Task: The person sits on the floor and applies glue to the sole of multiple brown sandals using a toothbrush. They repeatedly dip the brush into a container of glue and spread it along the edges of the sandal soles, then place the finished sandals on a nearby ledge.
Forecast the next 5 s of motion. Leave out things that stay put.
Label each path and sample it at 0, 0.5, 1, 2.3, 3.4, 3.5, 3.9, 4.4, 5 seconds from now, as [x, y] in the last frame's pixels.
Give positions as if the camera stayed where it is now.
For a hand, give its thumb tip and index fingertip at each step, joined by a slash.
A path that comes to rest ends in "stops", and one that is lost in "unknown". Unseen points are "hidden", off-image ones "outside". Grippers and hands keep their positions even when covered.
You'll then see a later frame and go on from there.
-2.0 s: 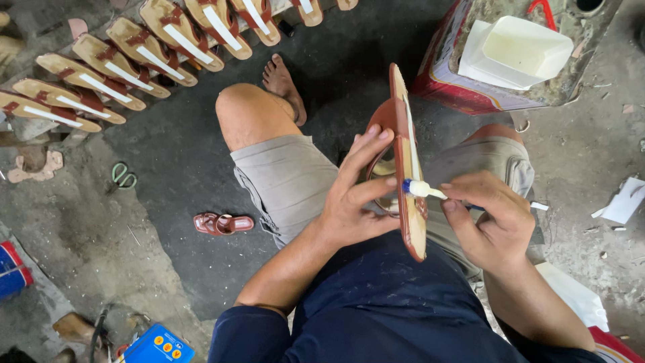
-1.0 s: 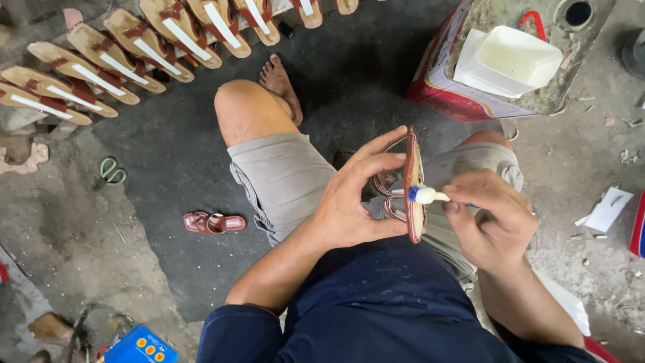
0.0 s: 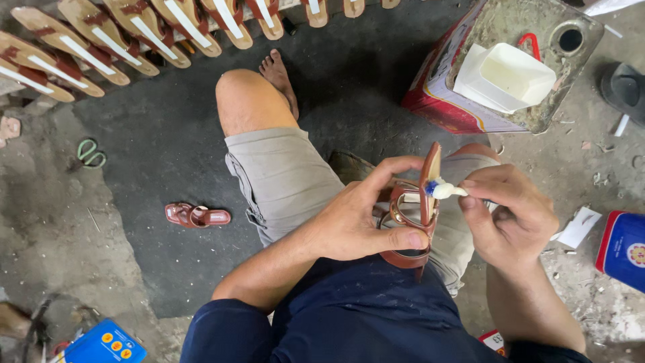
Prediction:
brown sandal with tan sole: [423, 210] [420, 213] [419, 219] [416, 224] [370, 173] [373, 170] [417, 198] [415, 196] [407, 170]
white and blue toothbrush: [461, 192] [471, 192] [461, 199] [459, 230] [566, 78] [563, 107] [456, 177] [455, 183] [454, 204]
left hand: [421, 244]/[423, 162] [419, 226]/[427, 157] [400, 194]/[421, 150] [391, 186]/[422, 156] [366, 185]/[345, 131] [369, 185]/[345, 125] [405, 223]/[392, 136] [407, 228]/[396, 133] [405, 206]/[371, 119]
right hand: [464, 191]/[471, 184] [475, 187]/[485, 182] [468, 188]/[476, 186] [469, 217]/[474, 212] [567, 92]/[572, 85] [568, 112]/[577, 102] [465, 178]/[469, 170] [459, 184]/[463, 177] [455, 204]/[461, 197]

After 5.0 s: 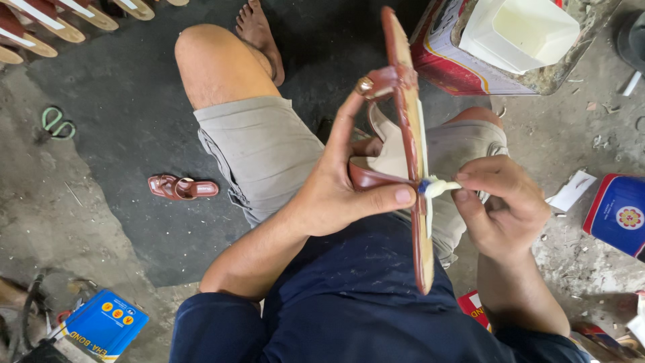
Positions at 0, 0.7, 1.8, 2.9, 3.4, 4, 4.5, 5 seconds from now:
brown sandal with tan sole: [408, 151] [394, 135] [439, 131] [377, 111] [402, 120] [403, 136] [421, 162] [397, 175]
white and blue toothbrush: [457, 186] [461, 202] [540, 169] [553, 104] [433, 174] [435, 191] [471, 128] [455, 139]
left hand: [405, 194]/[367, 89] [401, 179]/[339, 80] [435, 166]/[436, 112] [379, 148]/[358, 131] [396, 160]/[394, 170] [398, 169]/[395, 131] [404, 186]/[424, 117] [389, 165]/[411, 88]
right hand: [458, 186]/[466, 179] [474, 197]/[480, 192] [486, 162]/[503, 158] [560, 114]/[560, 99] [436, 181]/[438, 169] [439, 193]/[444, 184] [469, 137]/[478, 125] [459, 143]/[468, 136]

